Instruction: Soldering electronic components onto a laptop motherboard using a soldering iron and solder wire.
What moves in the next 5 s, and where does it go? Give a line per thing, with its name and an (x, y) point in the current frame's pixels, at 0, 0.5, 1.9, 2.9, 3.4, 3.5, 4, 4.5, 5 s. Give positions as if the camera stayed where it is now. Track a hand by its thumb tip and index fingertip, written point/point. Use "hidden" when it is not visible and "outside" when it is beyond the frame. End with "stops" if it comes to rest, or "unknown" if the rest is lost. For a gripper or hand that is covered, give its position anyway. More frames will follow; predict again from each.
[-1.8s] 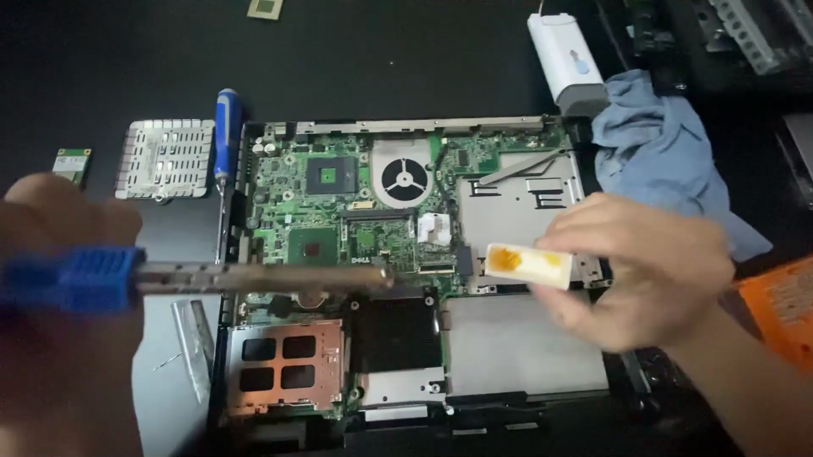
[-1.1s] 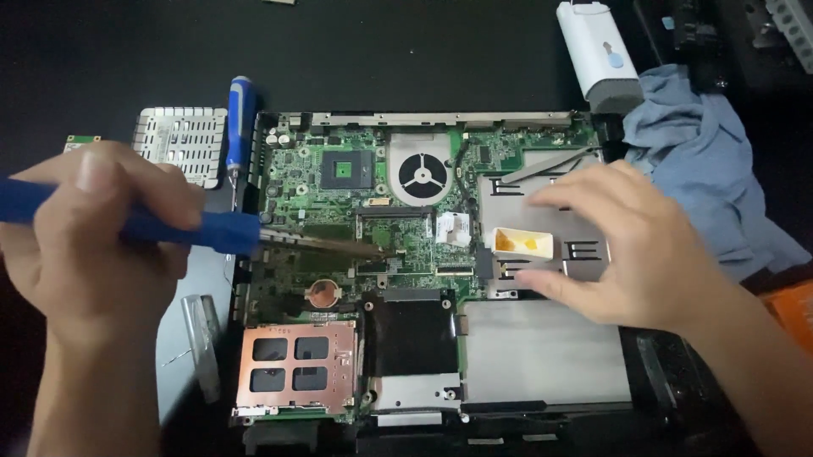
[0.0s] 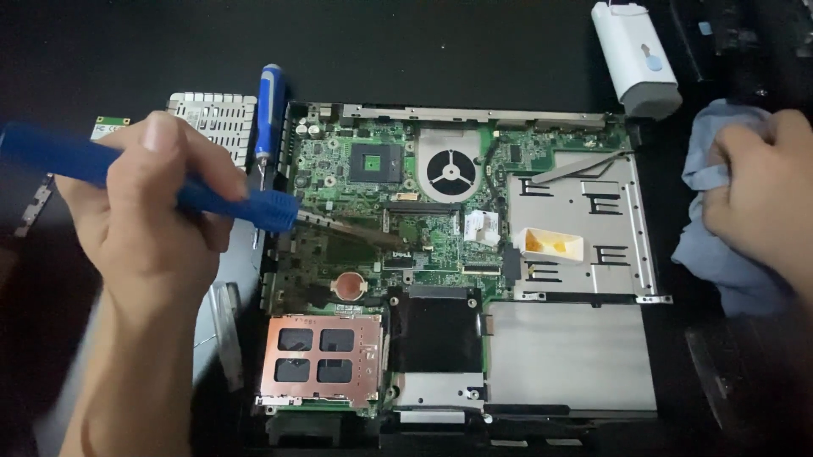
blue-handled soldering iron: (274, 211) (237, 201) (243, 204) (243, 210) (246, 205) (249, 201) (249, 212) (254, 202) (252, 205)
small white flux box: (553, 244) (553, 244) (553, 244) (553, 244) (556, 241) (554, 230) (521, 191) (518, 174) (522, 173)
light blue cloth: (722, 216) (715, 215) (736, 191) stops
left hand: (170, 125)/(239, 189) (98, 114)/(178, 163) (138, 115)/(224, 189) (129, 114)/(228, 189) (135, 112)/(222, 177) (158, 117)/(226, 162) (173, 124)/(196, 177) (162, 116)/(203, 184) (152, 115)/(204, 183)
right hand: (713, 189)/(724, 175) (702, 197)/(717, 175) (481, 247)/(476, 172) (502, 277)/(500, 197) (550, 264)/(564, 249) (536, 253)/(565, 240) (521, 197)/(522, 174) (522, 194)/(524, 169) (529, 192)/(526, 163)

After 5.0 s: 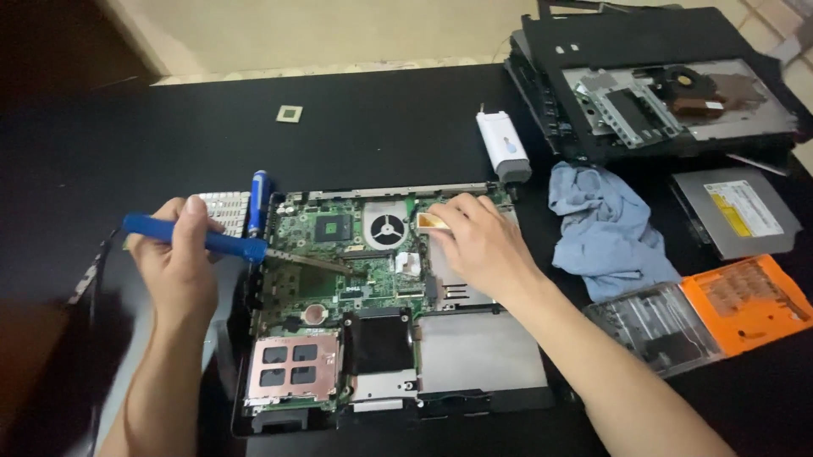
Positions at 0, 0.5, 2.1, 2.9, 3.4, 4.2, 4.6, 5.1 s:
blue-handled soldering iron: (249, 249) (253, 249) (227, 283) (245, 274) (231, 281) (263, 261) (265, 259) (253, 263)
small white flux box: (432, 222) (432, 223) (425, 216) (428, 221) (412, 247) stops
left hand: (198, 201)/(221, 238) (195, 200)/(224, 232) (188, 269)/(184, 268) (164, 228)/(193, 264) (182, 267)/(173, 265) (187, 228)/(200, 261) (189, 226)/(206, 258) (174, 231)/(178, 262)
right hand: (436, 234)/(433, 215) (435, 235)/(432, 213) (432, 227)/(430, 205) (435, 231)/(433, 212) (430, 268)/(434, 231) (422, 268)/(430, 242) (421, 268)/(434, 255) (423, 268)/(447, 272)

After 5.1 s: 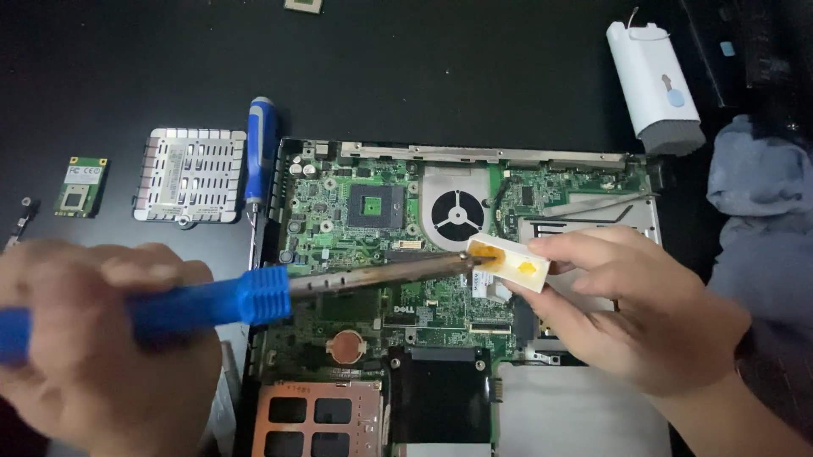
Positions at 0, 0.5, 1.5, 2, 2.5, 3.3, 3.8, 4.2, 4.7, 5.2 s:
blue-handled soldering iron: (262, 296) (306, 310) (274, 300) (264, 299) (258, 303) (262, 294) (268, 291) (268, 291) (243, 296) (229, 311)
left hand: (103, 251)/(120, 305) (155, 278)/(198, 298) (97, 277)/(158, 305) (88, 251)/(133, 309) (106, 231)/(125, 311) (97, 261)/(140, 301) (118, 262)/(182, 286) (119, 262)/(184, 286) (74, 257)/(124, 302) (57, 282)/(113, 307)
right hand: (527, 299)/(572, 316) (522, 304)/(569, 290) (525, 308)/(557, 294) (520, 304)/(561, 318) (526, 297)/(562, 302) (518, 292)/(559, 293) (511, 287)/(565, 284) (515, 289)/(570, 276) (510, 288)/(557, 299) (524, 301)/(556, 304)

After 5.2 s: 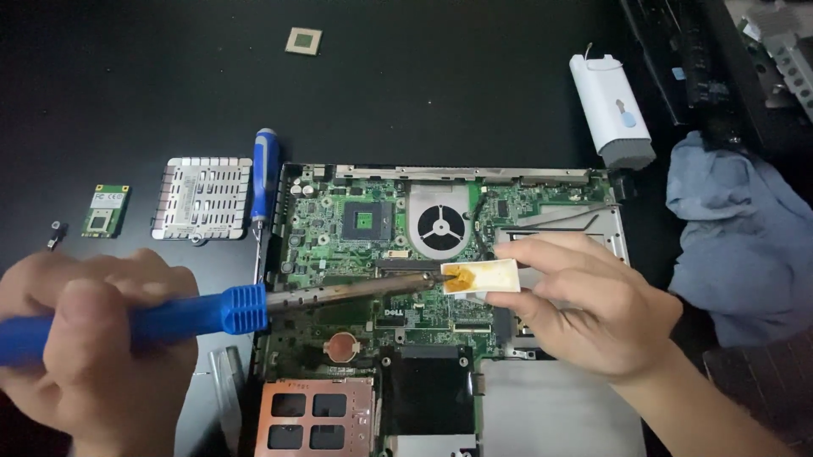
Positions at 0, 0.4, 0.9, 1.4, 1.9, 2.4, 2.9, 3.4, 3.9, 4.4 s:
blue-handled soldering iron: (243, 308) (231, 310) (239, 312) (243, 312) (247, 310) (252, 305) (227, 292) (254, 305) (257, 300) (217, 302)
left hand: (111, 281)/(149, 305) (82, 274)/(118, 313) (97, 279)/(133, 309) (112, 293)/(119, 321) (112, 291)/(130, 314) (124, 285)/(148, 299) (105, 299)/(130, 277) (163, 325)/(174, 287) (163, 312)/(177, 284) (104, 313)/(131, 293)
right hand: (495, 297)/(525, 300) (487, 295)/(524, 289) (487, 296)/(529, 294) (486, 302)/(533, 286) (486, 301)/(536, 283) (485, 298)/(541, 280) (488, 294)/(537, 280) (484, 290)/(535, 275) (483, 290)/(535, 275) (490, 282)/(541, 271)

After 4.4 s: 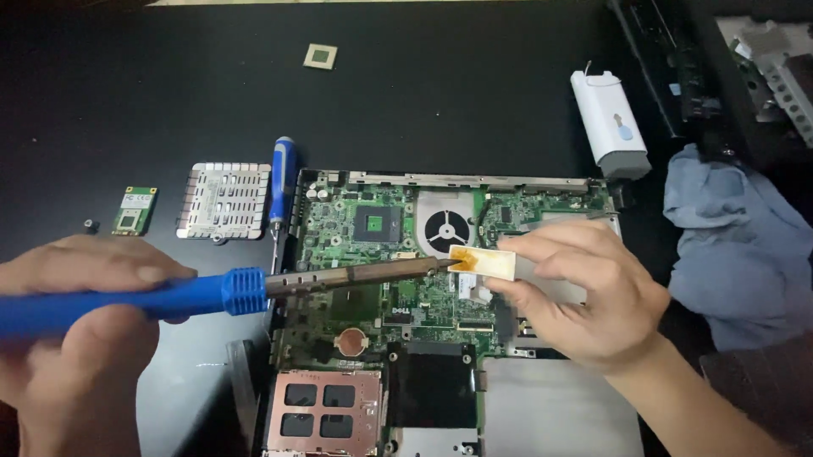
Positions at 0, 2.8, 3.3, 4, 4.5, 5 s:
blue-handled soldering iron: (243, 291) (179, 253) outside outside outside outside
small white flux box: (483, 263) (542, 253) stops
left hand: (148, 294)/(168, 280) (97, 212)/(106, 230) outside outside outside outside

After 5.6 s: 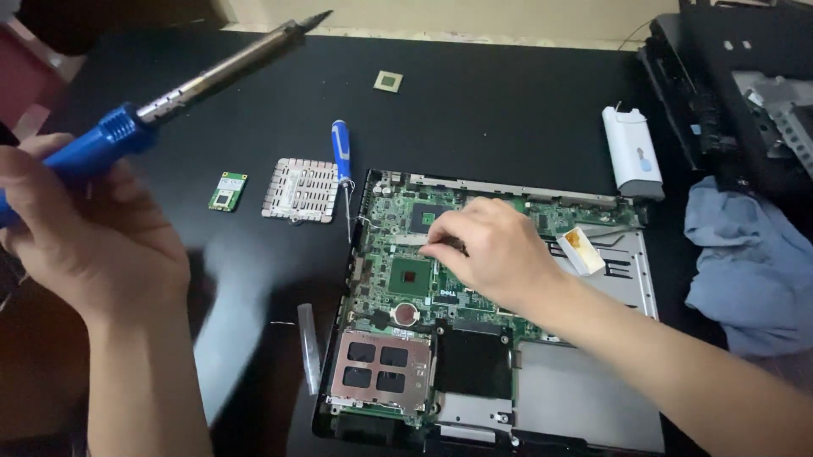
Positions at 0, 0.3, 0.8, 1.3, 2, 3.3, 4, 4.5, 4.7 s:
blue-handled soldering iron: (123, 131) (144, 137) (177, 142) (141, 134) (129, 140) (232, 164) (340, 238) (356, 256) (362, 256)
narrow metal bracket: (413, 240) (444, 239) (448, 193) (452, 153) stops
blue and grey screwdriver: (343, 163) (343, 163) (343, 163) (343, 163) (318, 200) (348, 162) stops
thin piece of solder wire: (366, 225) (366, 225) (366, 225) (366, 225) (284, 222) hidden (523, 279) (527, 277) (545, 284)
left hand: (14, 164)/(65, 162) (34, 164)/(81, 161) (61, 161)/(99, 163) (13, 156)/(73, 166) outside/(63, 166) (119, 163)/(146, 175) (284, 202)/(288, 210) (313, 223)/(315, 229) (321, 222)/(320, 230)
right hand: (425, 254)/(435, 247) (439, 245)/(441, 238) (445, 192)/(440, 185) (329, 185)/(358, 188) (317, 170)/(328, 175) (534, 298)/(527, 286) (546, 291)/(531, 289) (541, 291)/(536, 288) (540, 291)/(539, 288)

